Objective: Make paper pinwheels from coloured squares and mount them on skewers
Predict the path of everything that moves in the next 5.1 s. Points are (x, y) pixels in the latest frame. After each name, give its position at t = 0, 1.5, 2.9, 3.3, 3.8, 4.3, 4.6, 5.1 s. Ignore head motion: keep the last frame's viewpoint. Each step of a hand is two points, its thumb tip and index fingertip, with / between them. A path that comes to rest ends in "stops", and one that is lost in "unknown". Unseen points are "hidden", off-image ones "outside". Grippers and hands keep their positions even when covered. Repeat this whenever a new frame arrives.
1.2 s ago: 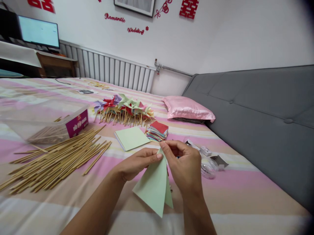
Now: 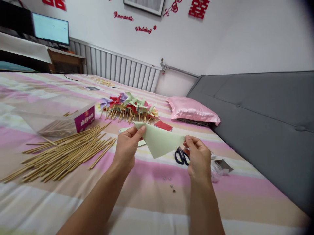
light green paper square: (159, 140) (146, 192) (157, 154) (160, 161) (162, 163) (163, 164) (163, 164) (157, 136)
left hand: (147, 127)/(148, 128) (173, 162)/(168, 167) (161, 141)/(159, 148) (167, 148)/(163, 158) (169, 150)/(162, 161) (170, 151)/(158, 163) (170, 152)/(157, 164) (150, 128)/(153, 134)
right hand: (186, 135)/(187, 138) (170, 152)/(169, 149) (177, 146)/(178, 140) (173, 150)/(172, 146) (173, 150)/(173, 149) (174, 148)/(175, 153) (174, 148)/(175, 153) (180, 140)/(187, 130)

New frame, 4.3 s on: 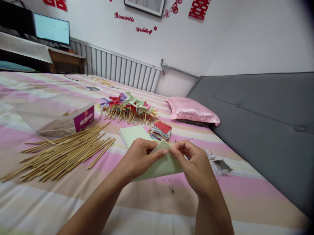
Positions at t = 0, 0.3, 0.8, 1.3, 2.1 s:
light green paper square: (161, 164) (162, 164) (155, 136) (164, 138) (159, 142)
left hand: (168, 151)/(156, 163) (168, 152)/(155, 164) (148, 127)/(151, 133) (158, 133)/(159, 145) (155, 135)/(154, 146)
right hand: (172, 148)/(173, 153) (173, 147)/(174, 153) (178, 140)/(186, 130) (171, 140)/(171, 142) (186, 136)/(182, 142)

